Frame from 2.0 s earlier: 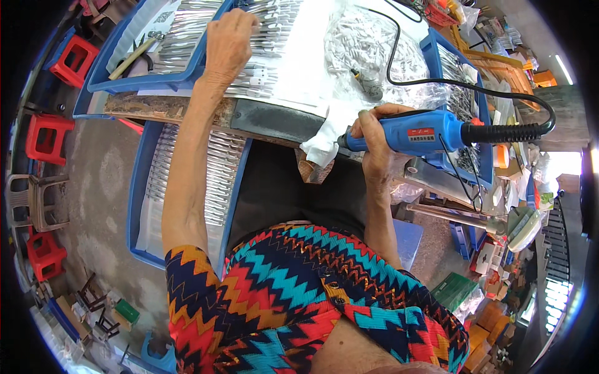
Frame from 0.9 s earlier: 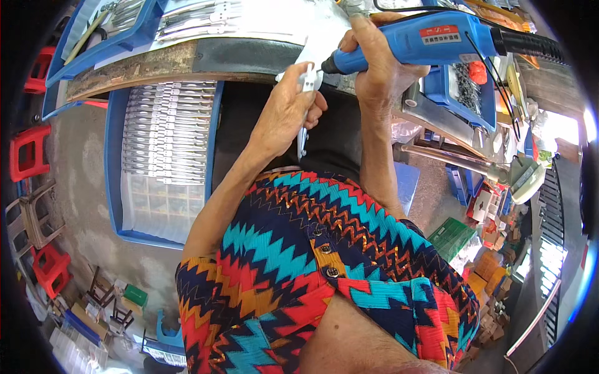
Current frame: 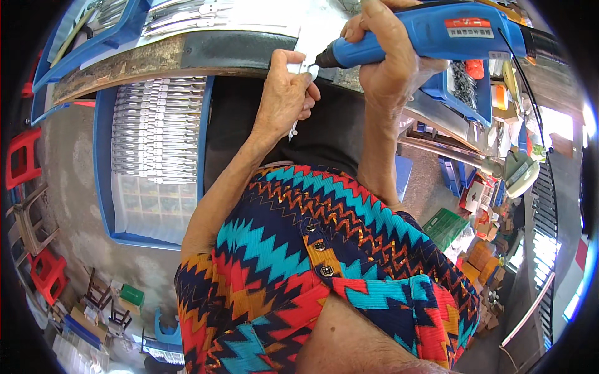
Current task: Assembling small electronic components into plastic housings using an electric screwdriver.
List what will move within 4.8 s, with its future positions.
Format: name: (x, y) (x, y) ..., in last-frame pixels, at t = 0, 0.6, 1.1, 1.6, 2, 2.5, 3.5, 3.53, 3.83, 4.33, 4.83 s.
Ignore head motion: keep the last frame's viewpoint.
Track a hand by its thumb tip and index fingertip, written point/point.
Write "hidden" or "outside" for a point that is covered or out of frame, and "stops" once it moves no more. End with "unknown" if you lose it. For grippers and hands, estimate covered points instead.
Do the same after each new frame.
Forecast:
blue electric screwdriver: (435, 34) (432, 34) (419, 21) (429, 25) (423, 17) (398, 2) (428, 42) (430, 43) (431, 46) stops
left hand: (310, 77)/(304, 62) (314, 76)/(304, 61) (312, 75)/(303, 60) (312, 75)/(302, 61) (311, 75)/(302, 61) (310, 74)/(301, 60) outside outside outside outside outside
right hand: (382, 1)/outside (359, 4)/(371, 4) (340, 7)/(358, 7) outside outside outside (369, 16)/(380, 14) (370, 16)/(381, 14) (375, 19)/(385, 17) (374, 20)/(389, 18) (372, 23)/(386, 19)

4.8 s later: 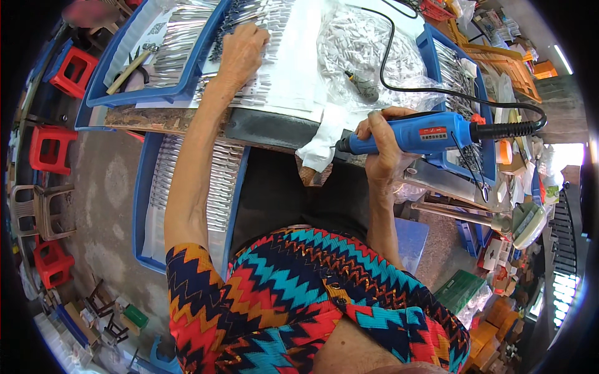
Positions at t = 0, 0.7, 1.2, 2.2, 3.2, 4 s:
blue electric screwdriver: (418, 133) (419, 125) (425, 125) (409, 112) (410, 109) (402, 102)
slim silver metal handle: hidden (308, 120) (321, 171) stops
left hand: (261, 45)/(264, 42) (307, 120)/(305, 110) (331, 156)/(325, 139) stops
right hand: (372, 115)/(384, 109) (374, 107)/(385, 104) (371, 113)/(376, 106) (354, 101)/(367, 100) (358, 100)/(371, 94) (349, 94)/(361, 93)

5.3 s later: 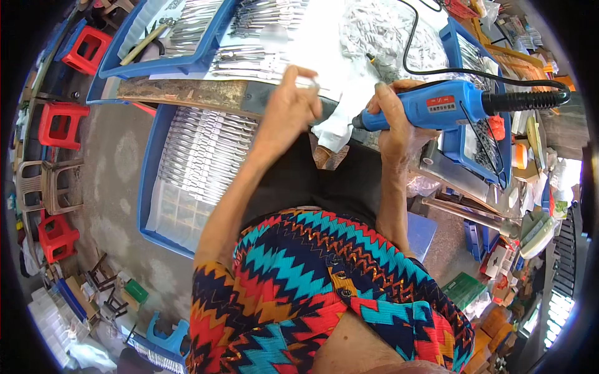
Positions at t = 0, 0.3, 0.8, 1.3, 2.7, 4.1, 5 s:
blue electric screwdriver: (429, 106) (427, 111) (426, 112) (435, 121) (435, 110) (434, 109) (440, 113)
left hand: (318, 87)/(316, 78) (279, 32)/(288, 25) (267, 35)/(280, 30) (276, 35)/(285, 30) (339, 138)/(336, 128) stops
right hand: (379, 86)/(395, 84) (374, 90)/(390, 85) (371, 91)/(389, 86) (381, 97)/(399, 90) (380, 90)/(395, 87) (377, 89)/(395, 84) (391, 90)/(399, 86)

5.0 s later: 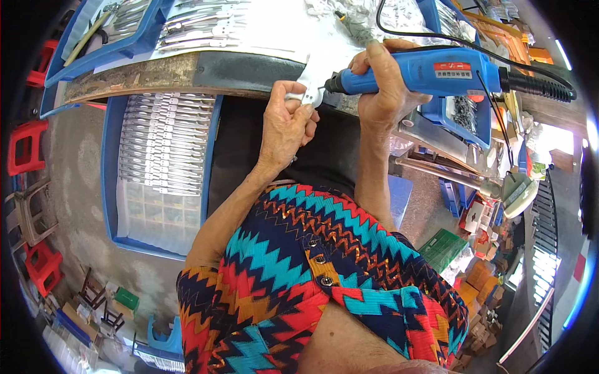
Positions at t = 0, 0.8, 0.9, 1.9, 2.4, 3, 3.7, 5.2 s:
right hand: (372, 46)/(381, 42) (387, 48)/(388, 45) (383, 47)/(379, 47) (372, 48)/(383, 45) (379, 44)/(389, 37) (373, 46)/(385, 35) (362, 60)/(383, 40) (371, 47)/(378, 35)

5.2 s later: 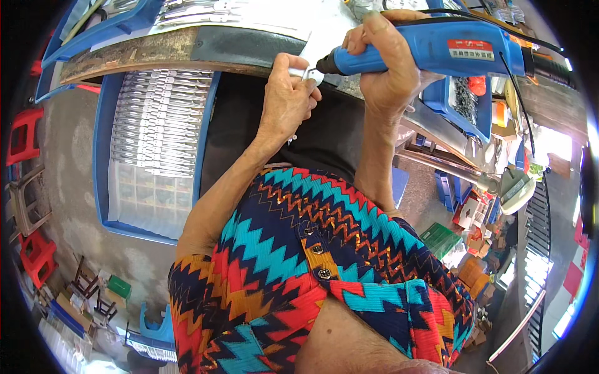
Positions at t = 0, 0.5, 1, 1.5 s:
blue electric screwdriver: (442, 48) (437, 43) (427, 31) (457, 59)
right hand: (378, 22)/(386, 12) (364, 16)/(378, 10) (340, 17)/(332, 8) (398, 21)/(405, 17)

